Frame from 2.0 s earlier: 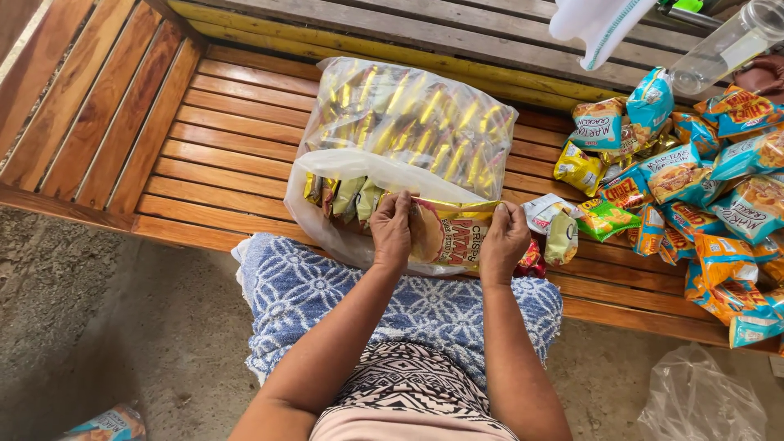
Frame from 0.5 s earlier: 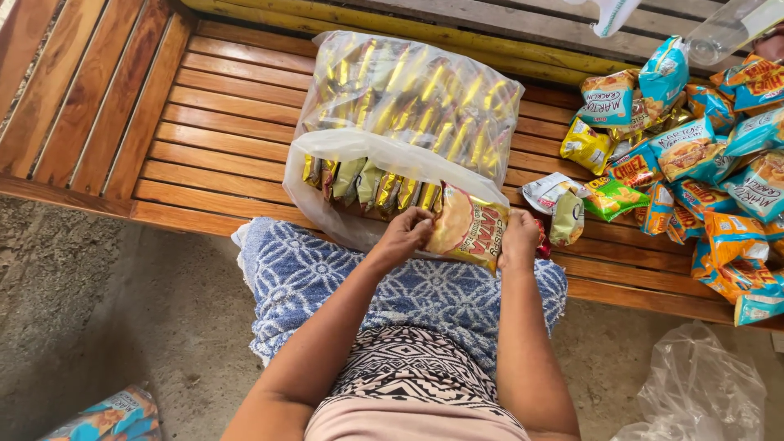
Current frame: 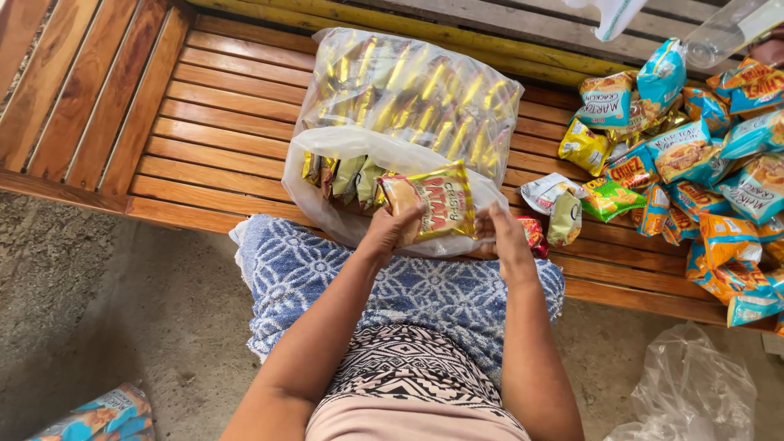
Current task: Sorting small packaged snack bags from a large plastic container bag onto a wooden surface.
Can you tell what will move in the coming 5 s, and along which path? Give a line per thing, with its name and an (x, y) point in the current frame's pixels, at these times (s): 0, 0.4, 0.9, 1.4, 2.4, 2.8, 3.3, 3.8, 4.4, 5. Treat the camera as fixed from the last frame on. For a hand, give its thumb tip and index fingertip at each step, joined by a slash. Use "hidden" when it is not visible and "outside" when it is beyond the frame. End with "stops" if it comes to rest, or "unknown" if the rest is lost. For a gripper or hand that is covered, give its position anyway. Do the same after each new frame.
gold Crispy Patata snack bag: (431, 203) (419, 198) (422, 224) (431, 242) (435, 247) (442, 250) (446, 251) (448, 236) (493, 250) (459, 218)
left hand: (422, 209)/(417, 207) (411, 202)/(407, 197) (414, 236)/(412, 223) (412, 242)/(411, 235) (426, 204)/(430, 205) (432, 201)/(436, 209) (437, 210)/(440, 215) (440, 202)/(442, 202) (457, 177)/(452, 186) (463, 165)/(470, 165)
right hand: (497, 203)/(481, 214) (458, 222)/(458, 224) (456, 248)/(449, 247) (437, 239)/(435, 228) (469, 202)/(465, 208) (472, 202)/(470, 208) (478, 206)/(474, 214) (473, 226)/(466, 209) (492, 266)/(514, 248) (454, 242)/(481, 219)

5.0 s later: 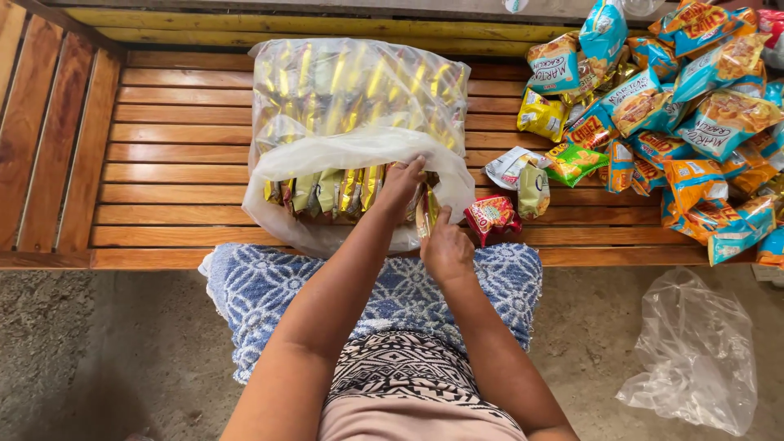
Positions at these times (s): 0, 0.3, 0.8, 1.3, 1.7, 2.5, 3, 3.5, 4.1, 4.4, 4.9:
gold Crispy Patata snack bag: (426, 213) (442, 215) (427, 216) (421, 204) (423, 199) (430, 184) (423, 194) (424, 195) (433, 199) (431, 203) (428, 209)
large translucent plastic bag of snacks: (359, 145) (359, 145) (359, 145) (350, 150) (365, 143) (375, 129) (370, 135) (373, 133) (377, 131) (377, 129) (373, 135)
left hand: (422, 159)/(430, 157) (422, 190)/(432, 175) (412, 211)/(417, 192) (435, 215)/(409, 192) (416, 214)/(410, 183) (428, 195)/(418, 168) (428, 219)/(418, 185) (430, 223)/(438, 201) (430, 220)/(433, 207) (436, 209)/(441, 178) (418, 235)/(412, 221)
right hand: (426, 239)/(448, 210) (441, 229)/(468, 209) (424, 228)/(442, 218) (432, 222)/(436, 203) (444, 202)/(452, 196) (439, 187)/(440, 175) (434, 197)/(435, 195) (441, 192)/(435, 185) (470, 181)/(459, 169) (452, 184)/(454, 173) (435, 187)/(447, 179)

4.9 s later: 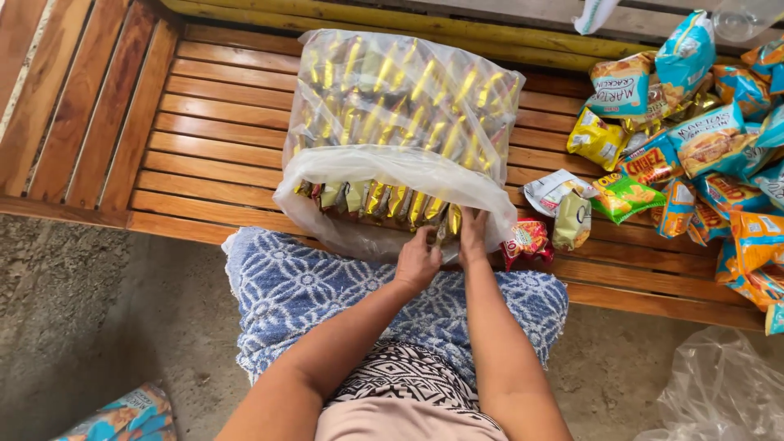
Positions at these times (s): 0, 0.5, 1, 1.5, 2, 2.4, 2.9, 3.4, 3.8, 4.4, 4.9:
large translucent plastic bag of snacks: (399, 142) (393, 137) (395, 144) (393, 144) (390, 147) (395, 148) (398, 148) (400, 139) (398, 140) (387, 154) (393, 166)
left hand: (439, 247)/(434, 231) (429, 274)/(430, 242) (428, 268)/(426, 260) (475, 252)/(473, 232) (456, 238)/(472, 219) (455, 238)/(474, 220) (454, 233)/(463, 212) (466, 210)/(473, 186) (455, 205)/(458, 184) (458, 222)/(463, 200) (466, 267)/(488, 240)
right hand: (465, 198)/(480, 190) (441, 214)/(475, 202) (471, 202)/(466, 191) (492, 238)/(487, 243) (476, 236)/(487, 230) (477, 237)/(493, 216) (490, 240)/(497, 221) (492, 230)/(502, 216) (511, 218)/(514, 199) (509, 233)/(515, 218) (511, 254)/(542, 233)

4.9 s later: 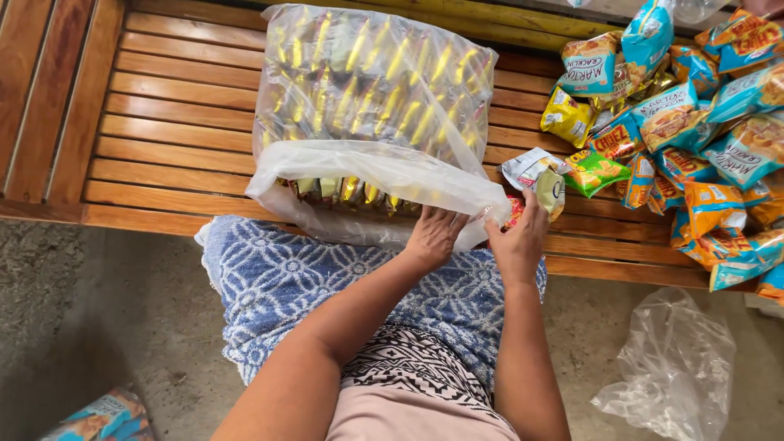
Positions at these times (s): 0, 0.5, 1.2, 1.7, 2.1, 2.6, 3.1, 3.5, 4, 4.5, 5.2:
small red snack bag: (514, 213) (514, 213) (514, 213) (514, 213) (514, 213) (514, 213) (514, 213) (514, 213) (530, 207) (513, 208) (528, 190)
beige cracklings snack bag: (550, 194) (550, 194) (550, 194) (550, 194) (550, 194) (550, 194) (550, 194) (550, 194) (550, 194) (560, 195) (579, 207)
small white snack bag: (529, 169) (529, 169) (529, 169) (529, 169) (529, 169) (529, 169) (529, 169) (529, 169) (529, 169) (529, 163) (541, 146)
small green snack bag: (595, 172) (595, 172) (595, 172) (595, 172) (595, 172) (595, 172) (595, 172) (595, 172) (595, 172) (595, 172) (597, 150)
orange and blue Chiz Curls bag: (712, 249) (712, 249) (712, 249) (712, 249) (712, 249) (712, 249) (712, 249) (712, 249) (712, 249) (712, 249) (644, 205)
orange snack bag with blue stripe: (714, 208) (714, 208) (714, 208) (714, 208) (714, 208) (714, 208) (714, 208) (714, 208) (714, 208) (714, 208) (754, 152)
left hand: (450, 234)/(471, 206) (434, 245)/(453, 218) (293, 200)/(298, 195) (325, 215)/(319, 195) (328, 200)/(309, 190) (370, 218)/(379, 204) (425, 234)/(429, 207) (436, 233)/(450, 207) (562, 203)/(553, 180) (547, 179)/(505, 171) (553, 178)/(532, 182)
right hand: (494, 215)/(524, 193) (457, 212)/(470, 181) (439, 209)/(436, 189) (440, 197)/(446, 158) (449, 200)/(456, 162) (455, 197)/(461, 161) (474, 219)/(467, 198) (601, 204)/(592, 194) (679, 217)/(686, 214) (701, 263)/(703, 278) (630, 214)/(639, 223)

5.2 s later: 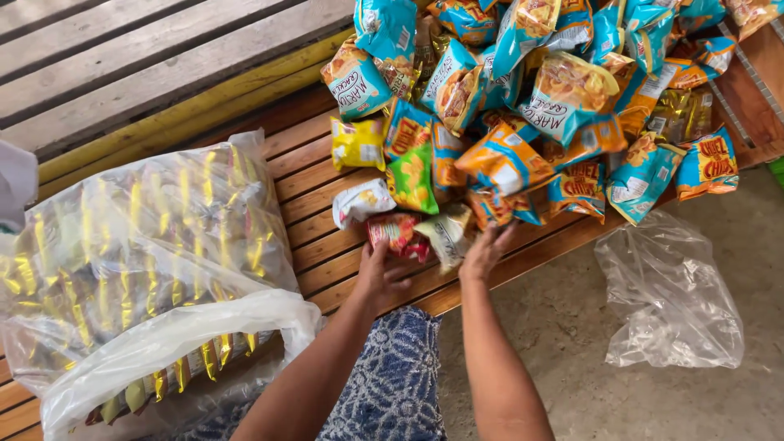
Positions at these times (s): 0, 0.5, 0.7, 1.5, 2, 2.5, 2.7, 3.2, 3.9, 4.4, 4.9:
gold Crispy Patata snack bag: hidden hidden hidden hidden hidden hidden hidden hidden (389, 68) (368, 211) (375, 192)
gold foil snack bag: hidden hidden hidden hidden hidden hidden hidden (423, 108) (405, 113) (396, 257) (399, 236)
small red snack bag: (397, 235) (332, 225) (336, 229) (336, 235) (336, 235) (336, 235) (336, 235) (336, 235) (336, 235) (322, 214) (346, 175)
beige cracklings snack bag: (446, 235) (391, 229) (391, 229) (387, 238) (391, 240) (393, 244) (394, 245) (386, 233) (389, 235) (398, 217) (406, 198)
small white snack bag: (363, 202) (306, 172) stops
small green snack bag: (412, 181) (350, 168) stops
orange and blue Chiz Curls bag: (500, 206) (445, 207) (436, 232) stops
orange snack bag with blue stripe: (503, 162) (451, 152) (451, 152) (451, 152) hidden hidden hidden hidden hidden hidden hidden
blue Marty's Cracklin bag: (454, 86) (454, 86) (454, 86) (454, 86) (438, 126) (385, 158) (405, 102) stops
blue Marty's Cracklin bag: (567, 98) (567, 98) (567, 98) (546, 182) (540, 195) stops
left hand: (384, 238)/(381, 238) (340, 229)/(307, 250) (358, 244)/(329, 263) (373, 252)/(344, 262) (379, 254)/(347, 265) (382, 262)/(349, 272) (382, 260)/(347, 271) (378, 251)/(345, 263) (372, 244)/(344, 251) (308, 221)/(318, 217) (354, 195)/(349, 187)
right hand: (494, 220)/(517, 216) (428, 229)/(442, 229) (472, 228)/(476, 241) (459, 158)/(475, 155) (441, 144)/(467, 128) (409, 132)/(401, 128) (418, 97)/(426, 99) (407, 109)/(440, 106) (419, 85)/(427, 84) (407, 221)/(404, 218) (407, 211)/(412, 210)

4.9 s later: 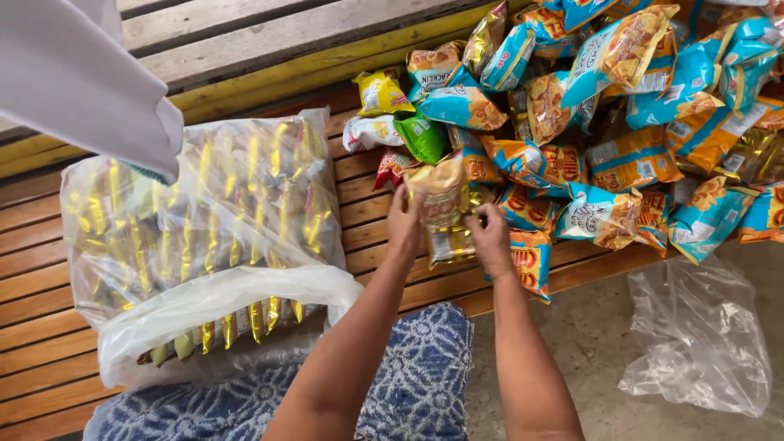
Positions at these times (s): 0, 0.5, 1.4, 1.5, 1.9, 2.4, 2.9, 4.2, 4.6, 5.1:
gold Crispy Patata snack bag: (439, 191) (420, 194) (305, 403) (294, 411) (280, 432) (288, 416) (292, 405) (311, 414) (312, 404) (283, 386)
beige cracklings snack bag: (462, 201) (477, 182) stops
orange and blue Chiz Curls bag: (529, 262) (520, 234) (479, 309) stops
left hand: (419, 192)/(412, 181) (421, 196)/(398, 189) (283, 383)/(289, 350) (267, 375)/(284, 352) (235, 404)/(243, 386) (232, 389)/(247, 371) (248, 384)/(248, 368) (247, 385)/(248, 369) (289, 390)/(296, 366) (273, 393)/(276, 355)
right hand: (467, 217)/(473, 216) (522, 246)/(557, 239) (308, 380)/(318, 356) (281, 392)/(293, 358) (292, 387)/(291, 375) (302, 367)/(299, 362) (310, 364)/(311, 360) (333, 346)/(333, 342) (329, 345)/(331, 337) (317, 327)/(325, 316)

